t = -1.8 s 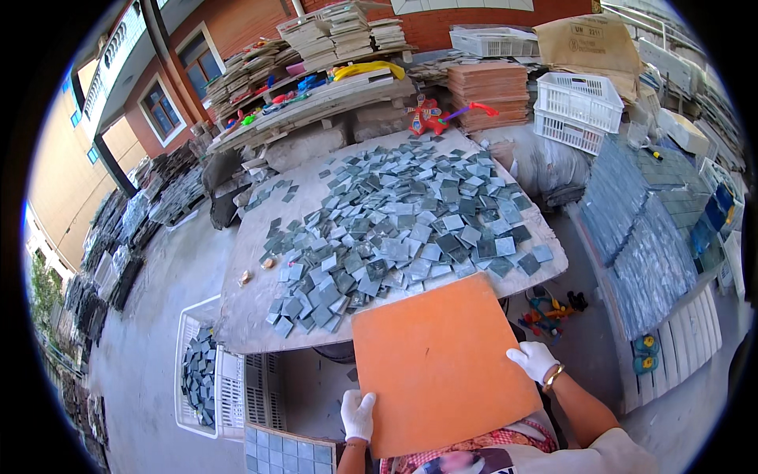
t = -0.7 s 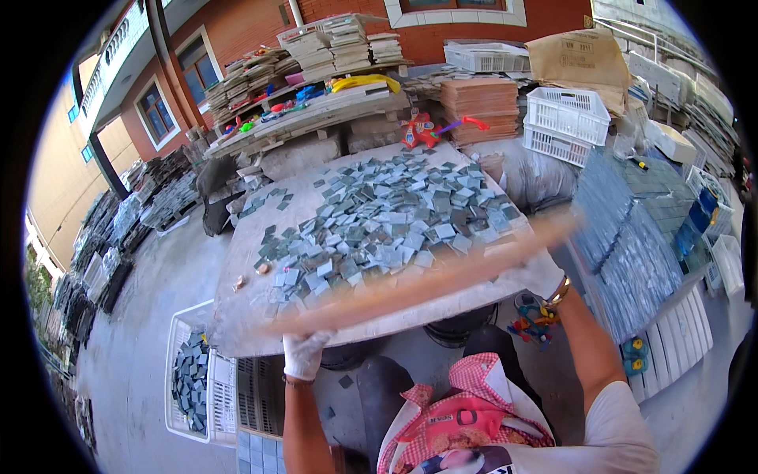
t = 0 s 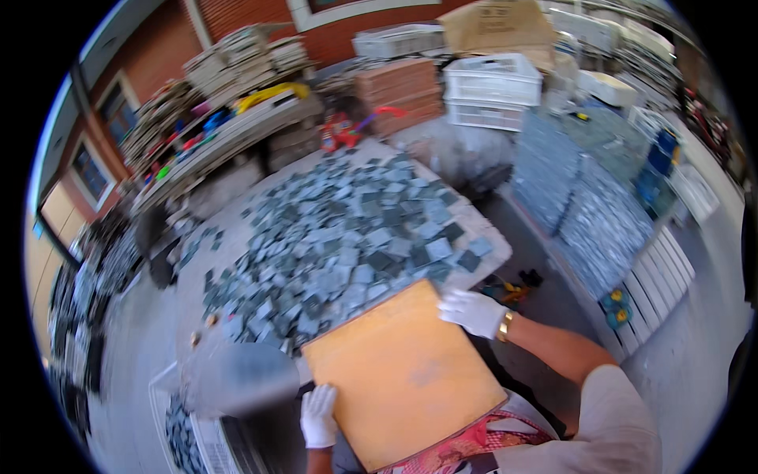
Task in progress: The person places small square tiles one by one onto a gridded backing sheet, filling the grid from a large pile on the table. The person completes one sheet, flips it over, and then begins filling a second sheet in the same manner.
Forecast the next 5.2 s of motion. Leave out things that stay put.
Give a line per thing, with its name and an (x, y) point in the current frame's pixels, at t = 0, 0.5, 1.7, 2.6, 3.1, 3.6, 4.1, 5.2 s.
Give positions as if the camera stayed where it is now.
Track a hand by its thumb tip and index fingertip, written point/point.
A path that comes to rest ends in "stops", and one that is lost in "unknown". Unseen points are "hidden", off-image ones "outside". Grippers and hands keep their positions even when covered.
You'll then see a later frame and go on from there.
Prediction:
yellow-orange grid mold: (400, 373) (396, 366) (378, 340) (348, 224) stops
left hand: (328, 406)/(332, 389) (335, 347)/(319, 330) (283, 414)/(289, 390) (370, 382)/(343, 360) (345, 371)/(324, 352) (367, 388)/(337, 367) (363, 399)/(345, 380) (425, 416)/(404, 393)
right hand: (456, 322)/(442, 315) (366, 320)/(376, 293) (468, 354)/(446, 339) (401, 331)/(401, 287) (391, 394)/(371, 360) (404, 345)/(405, 305) (378, 416)/(369, 376) (431, 423)/(421, 384)

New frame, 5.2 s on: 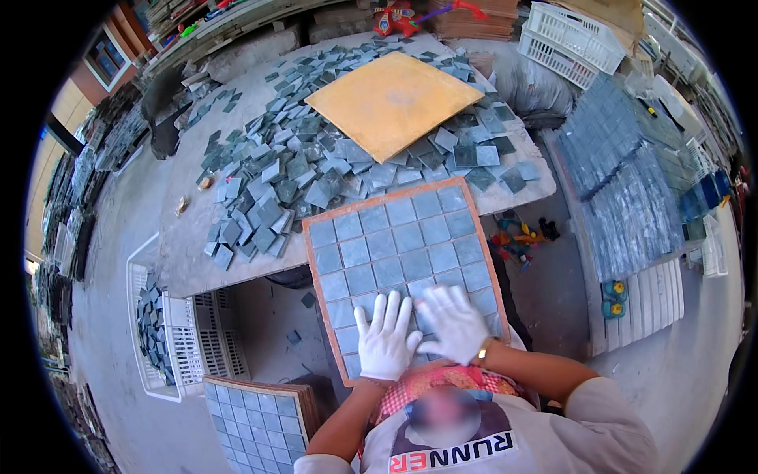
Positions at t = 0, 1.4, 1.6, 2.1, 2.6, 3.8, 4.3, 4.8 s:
orange backing board for tile sheet: (403, 273) (403, 273) (403, 273) (409, 285) (295, 374) (269, 436) (250, 415) (250, 415)
left hand: (419, 336)/(405, 303) (371, 350)/(333, 322) (301, 324)/(279, 312) (345, 319)/(347, 321) (290, 438)/(292, 437) outside/(289, 473) (301, 308)/(296, 304) (305, 348)/(301, 352)
right hand: (423, 345)/(425, 298) (473, 336)/(495, 276) (492, 302)/(505, 267) (500, 302)/(501, 285) (371, 332)/(380, 318) (323, 426)/(281, 392) (340, 250)/(326, 226) (399, 247)/(380, 227)

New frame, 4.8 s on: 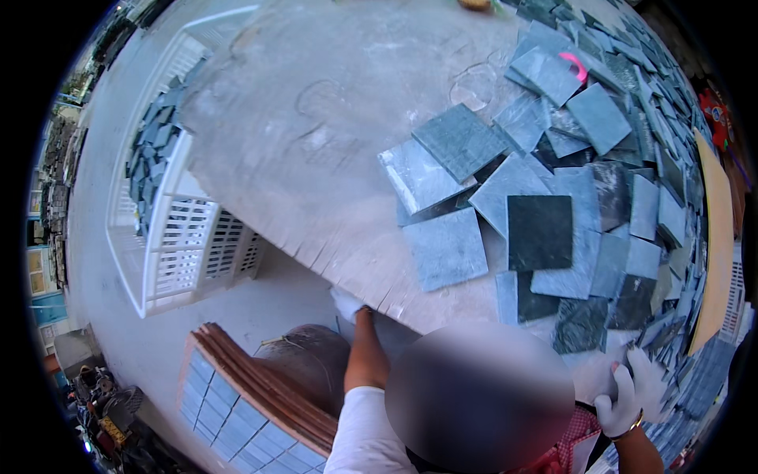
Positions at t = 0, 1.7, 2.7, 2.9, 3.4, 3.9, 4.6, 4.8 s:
yellow-orange grid mold: (714, 243) (714, 243) (650, 428) (566, 438) (536, 365) (525, 386) stops
left hand: (349, 285)/(339, 282) (102, 227)/(105, 196) unknown
right hand: (601, 397)/(616, 369) (633, 354)/(638, 331) outside outside outside (653, 172)/(656, 148) (647, 173)/(639, 136) (664, 211)/(655, 177)

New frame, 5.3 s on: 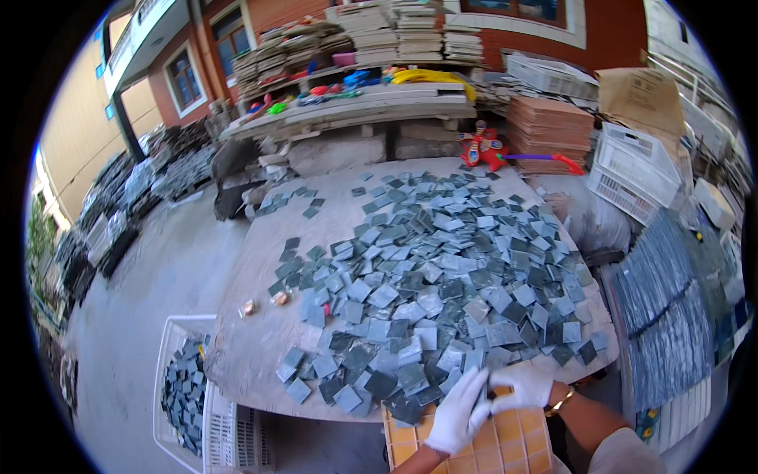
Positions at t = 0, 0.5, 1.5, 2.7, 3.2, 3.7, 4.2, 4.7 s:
left hand: (491, 404)/(480, 370) (398, 311)/(383, 285) (411, 276)/(406, 268) (437, 388)/(414, 361) (455, 451)/(439, 419) (448, 346)/(435, 320) outside/(442, 455) outside/(469, 457)
right hand: (489, 405)/(491, 386) (524, 257)/(533, 241) (425, 276)/(426, 255) (451, 384)/(452, 350) (507, 436)/(502, 407) (454, 327)/(449, 296) (500, 473)/(491, 449) (475, 408)/(473, 395)

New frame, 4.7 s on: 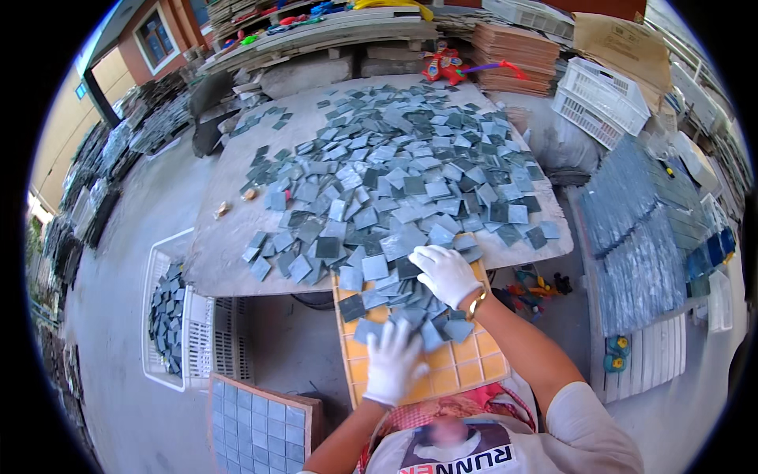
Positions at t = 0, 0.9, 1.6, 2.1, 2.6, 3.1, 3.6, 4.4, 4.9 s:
small square slate tile: hidden (333, 314) hidden hidden (366, 392) stops
small square slate tile: hidden (438, 344) (442, 344) (449, 343) (451, 357) (434, 367) (392, 391) hidden hidden
small square slate tile: hidden hidden hidden hidden (460, 330) (467, 325) (428, 380) (419, 387) (419, 387)
small square slate tile: hidden hidden (417, 327) (417, 327) (417, 327) (417, 327) (417, 327) (417, 327) (416, 362)
small square slate tile: hidden hidden hidden hidden hidden hidden (463, 307) (459, 307) (472, 357)
left hand: (424, 365)/(420, 336) (341, 329)/(325, 312) (377, 408)/(370, 382) (381, 410)/(379, 388) (442, 380)/(442, 350) (435, 381)/(429, 353) (393, 406)/(386, 380) (421, 349)/(399, 321) (412, 376)/(404, 349)
right hand: (421, 279)/(418, 263) (503, 381)/(500, 358) (457, 358)/(450, 332) (462, 341)/(458, 336) (462, 356)/(469, 332) (480, 326)/(476, 315) (438, 378)/(432, 369) (456, 326)/(461, 303) (479, 367)/(476, 355)

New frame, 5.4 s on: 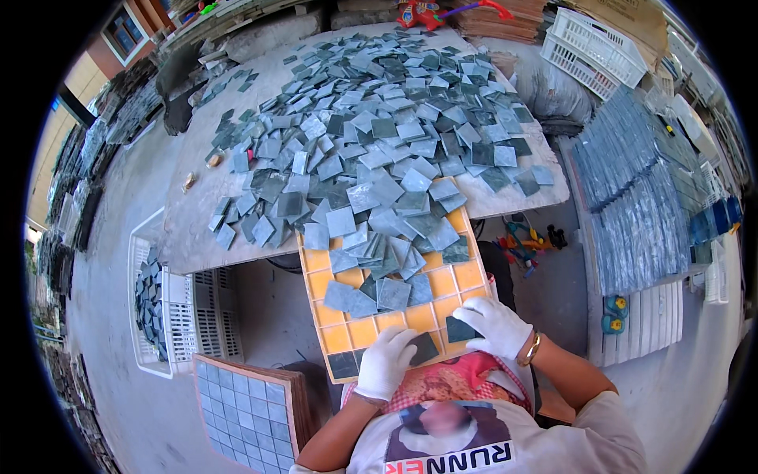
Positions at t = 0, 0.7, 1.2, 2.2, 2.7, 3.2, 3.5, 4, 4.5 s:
small square slate tile: (462, 328) (452, 344) stops
small square slate tile: (393, 294) (393, 294) (396, 295) (385, 342) (410, 334) (334, 339) hidden hidden hidden
small square slate tile: (418, 289) (418, 289) (418, 290) (452, 301) (471, 311) (417, 321) (417, 321) (418, 317) (447, 313)
small square slate tile: hidden hidden hidden (394, 296) (394, 296) (399, 291) (404, 275) (478, 292) (469, 308)
left hand: (416, 351)/(410, 330) (428, 365)/(427, 336) (396, 317)/(392, 284) (364, 344)/(393, 335) (396, 336)/(404, 328) (323, 342)/(323, 330) (167, 332)/(165, 322) (426, 334)/(413, 303) (444, 332)/(444, 300)
right hand: (469, 344)/(459, 313) (464, 349)/(456, 333) (431, 315)/(427, 287) (453, 289)/(449, 284) (464, 297)/(464, 295) (406, 308)/(408, 287) (409, 280)/(411, 267) (478, 284)/(474, 276) (476, 316)/(470, 302)

